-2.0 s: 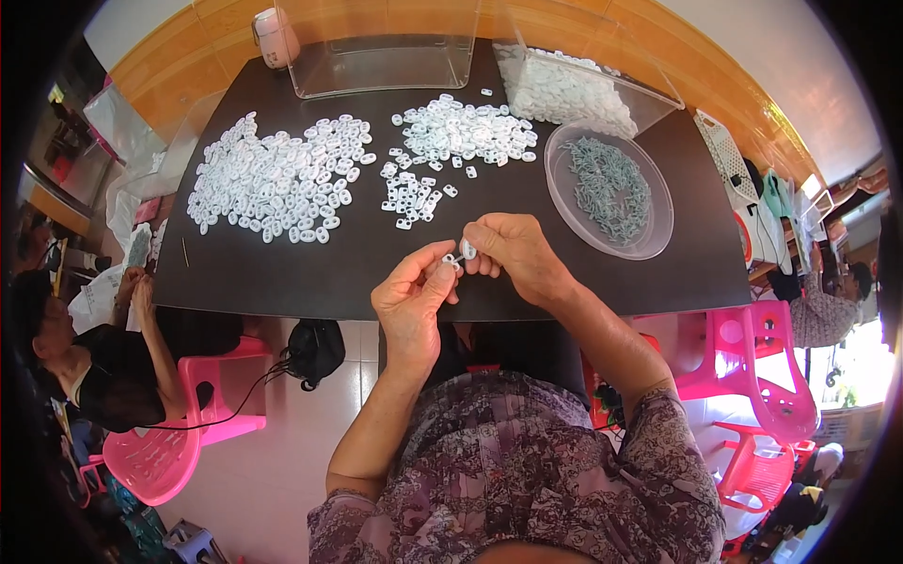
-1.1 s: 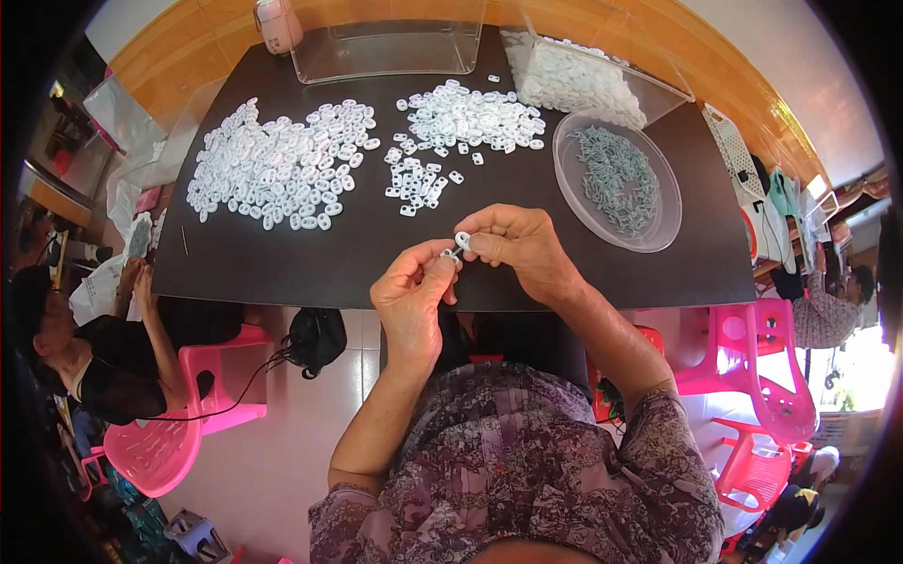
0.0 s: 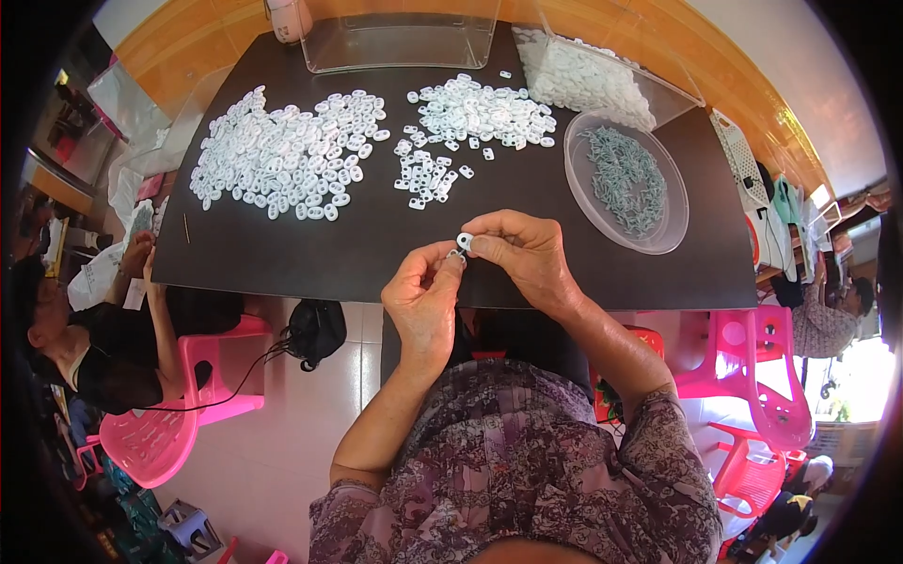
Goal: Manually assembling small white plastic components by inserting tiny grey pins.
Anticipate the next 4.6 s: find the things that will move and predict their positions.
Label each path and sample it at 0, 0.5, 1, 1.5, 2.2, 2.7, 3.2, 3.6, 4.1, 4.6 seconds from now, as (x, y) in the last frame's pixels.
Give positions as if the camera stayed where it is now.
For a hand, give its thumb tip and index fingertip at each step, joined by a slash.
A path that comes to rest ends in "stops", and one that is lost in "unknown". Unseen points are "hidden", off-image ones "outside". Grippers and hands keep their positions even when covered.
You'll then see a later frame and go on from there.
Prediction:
white oval plastic shell: (464, 241) (461, 243) (458, 247) (455, 244) (455, 241) (456, 243) (459, 241) (461, 245) (454, 253) (459, 268)
left hand: (455, 257)/(457, 247) (455, 257)/(456, 245) (456, 257)/(449, 235) (449, 253)/(445, 230) (442, 247)/(444, 229) (446, 250)/(446, 227) (448, 249)/(449, 230) (447, 252)/(451, 233) (439, 261)/(441, 242) (443, 277)/(447, 259)
right hand: (476, 242)/(467, 233) (474, 245)/(468, 236) (470, 251)/(464, 240) (464, 261)/(459, 237) (466, 260)/(460, 228) (468, 258)/(461, 228) (470, 256)/(467, 225) (466, 257)/(467, 231) (459, 263)/(463, 238) (460, 271)/(467, 253)

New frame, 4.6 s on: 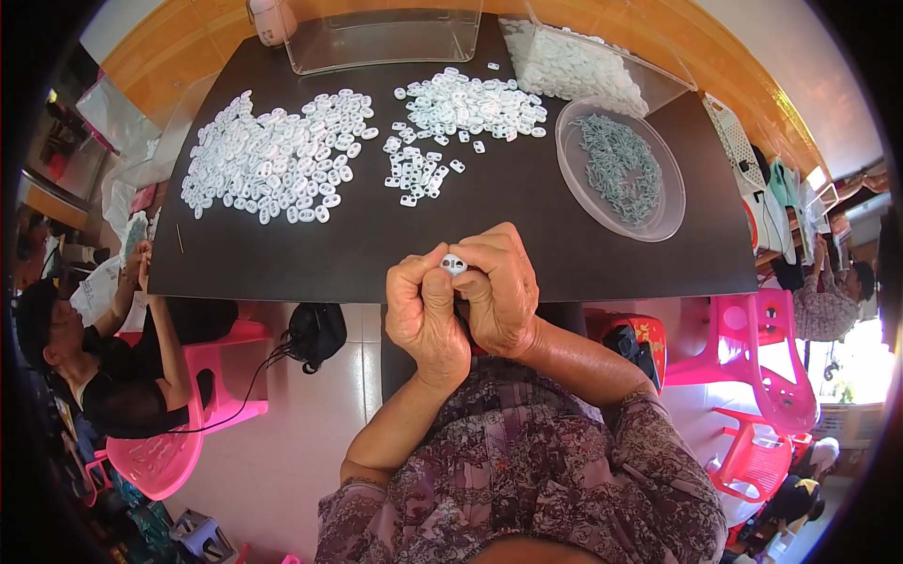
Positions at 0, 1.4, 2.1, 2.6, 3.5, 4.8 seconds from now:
white oval plastic shell: hidden hidden hidden hidden (499, 200) (460, 218)
left hand: (437, 274)/(441, 256) (478, 203)/(471, 158) (442, 221)/(440, 177) (436, 222)/(436, 183) (432, 190)/(442, 166) (450, 226)/(448, 210)
right hand: (454, 267)/(460, 248) (592, 31)/(594, 28) (516, 76)/(514, 67) (426, 146)/(423, 140) (506, 199)/(502, 189) (464, 218)/(457, 207)

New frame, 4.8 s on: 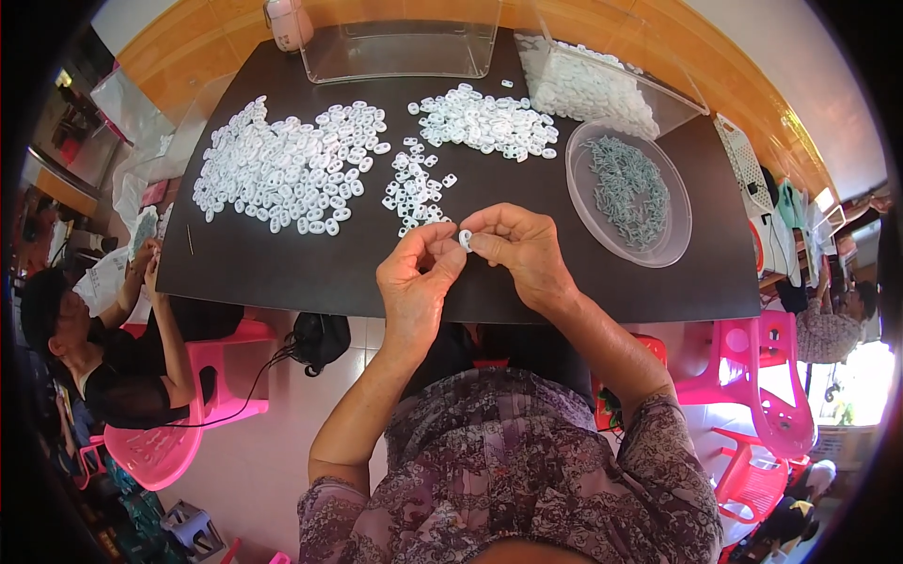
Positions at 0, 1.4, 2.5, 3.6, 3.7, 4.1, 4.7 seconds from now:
white oval plastic shell: (466, 240) hidden (489, 224) stops
small white plastic insert: hidden (481, 225) (483, 265) (489, 271) (490, 272) (491, 279) (480, 271)
left hand: (455, 248)/(453, 231) (473, 229)/(479, 217) (485, 262)/(480, 249) (488, 270)/(487, 263) (489, 269)/(487, 263) (489, 274)/(487, 266) (479, 269)/(479, 262)
right hand: (469, 240)/(462, 228) (495, 229)/(494, 220) (609, 199)/(607, 195) (589, 196)/(593, 196) (589, 196)/(593, 195) (590, 191)/(587, 177) (508, 269)/(501, 247)

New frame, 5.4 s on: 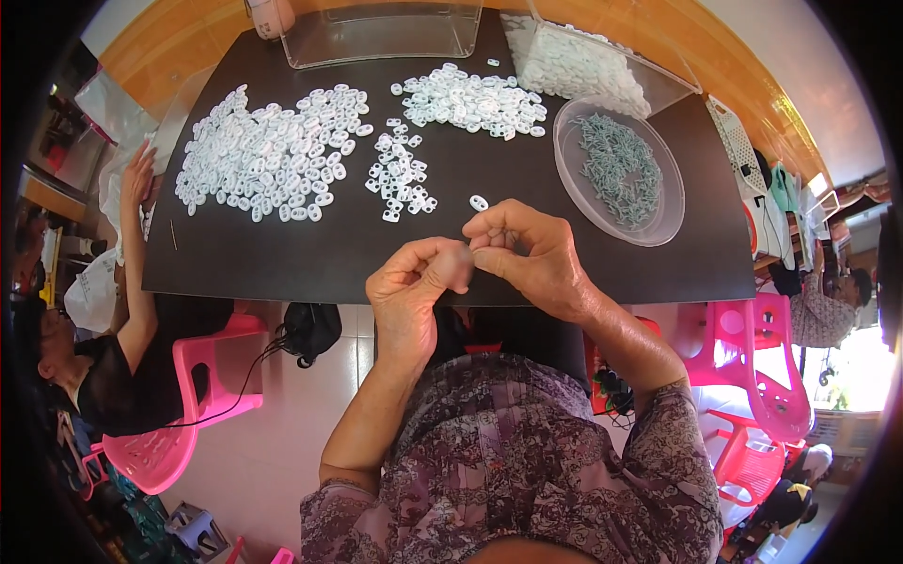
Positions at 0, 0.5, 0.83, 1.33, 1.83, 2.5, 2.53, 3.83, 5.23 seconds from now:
white oval plastic shell: (478, 203) (478, 203) (478, 203) (478, 203) (478, 203) (478, 203) (478, 203) (478, 203) (466, 223)
small white plastic insert: (463, 256) (457, 260) (455, 261) (451, 261) (449, 263) (446, 260) (445, 259) (438, 251) (439, 250)
tiny grey pin: (474, 254) (466, 257) (463, 259) (460, 262) (458, 262) hidden hidden (448, 249) (446, 246)
left hand: (455, 254)/(456, 242) (453, 259)/(455, 248) (450, 259)/(454, 252) (449, 261)/(452, 254) (449, 265)/(451, 257) (445, 260)/(450, 260) (445, 259)/(449, 258) (434, 252)/(438, 247) (435, 251)/(441, 237)
right hand: (478, 256)/(473, 232) (476, 258)/(471, 237) (471, 262)/(467, 240) (469, 263)/(464, 242) (468, 263)/(461, 243) (460, 259)/(457, 245) (460, 259)/(456, 245) (501, 197)/(500, 189) (473, 229)/(474, 218)

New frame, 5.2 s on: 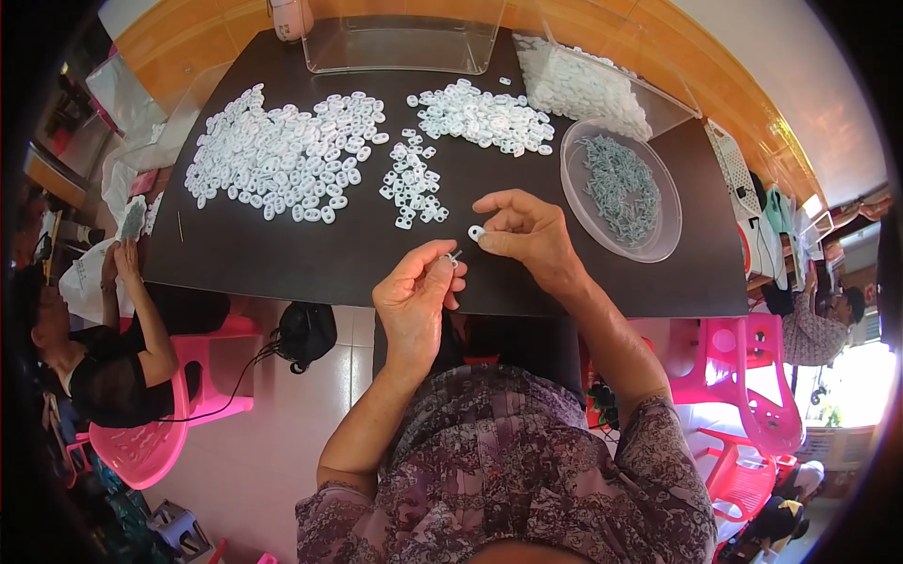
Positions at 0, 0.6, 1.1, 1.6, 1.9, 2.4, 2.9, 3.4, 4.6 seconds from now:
white oval plastic shell: (477, 233) (475, 238) (464, 243) (459, 245) (456, 246) (452, 252) stops
left hand: (447, 258)/(452, 245) (460, 260)/(463, 249) (453, 259)/(454, 243) (452, 263)/(448, 240) (446, 262)/(442, 238) stops
right hand: (483, 239)/(484, 229) (485, 239)/(479, 229) (474, 245)/(468, 232) (470, 249)/(464, 238) (469, 248)/(462, 236) (465, 251)/(459, 244) (463, 257)/(457, 247) (460, 268)/(457, 239) (456, 274)/(455, 246)

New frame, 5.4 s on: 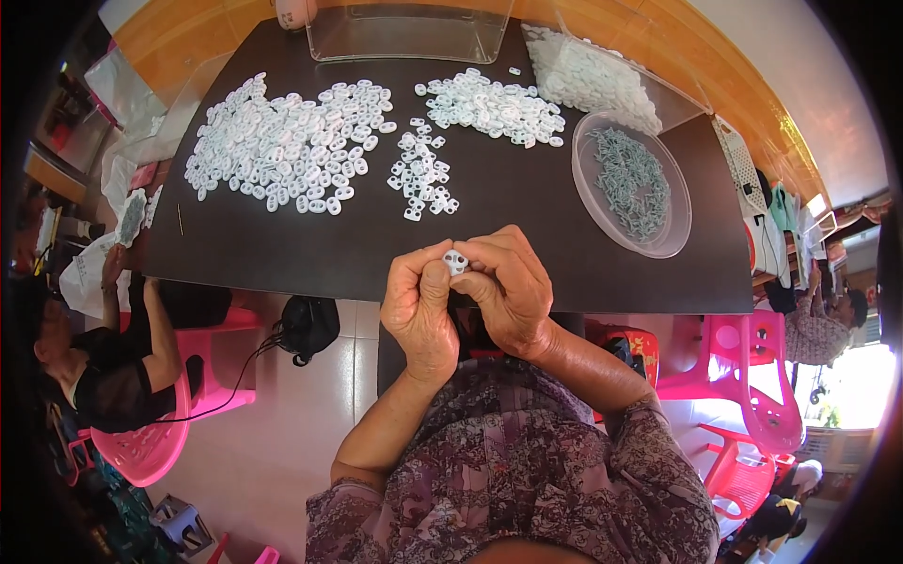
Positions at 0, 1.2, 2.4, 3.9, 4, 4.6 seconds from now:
white oval plastic shell: hidden hidden hidden (525, 192) (530, 192) (543, 182)
left hand: (439, 266)/(443, 250) (441, 259)/(452, 245) (463, 140)/(468, 136) (488, 201)/(497, 190) (490, 203)/(497, 189) (524, 214)/(521, 209)
right hand: (459, 272)/(465, 248) (467, 261)/(471, 246) (621, 105)/(622, 93) (532, 188)/(531, 187) (536, 188)/(531, 186) (549, 180)/(547, 173)

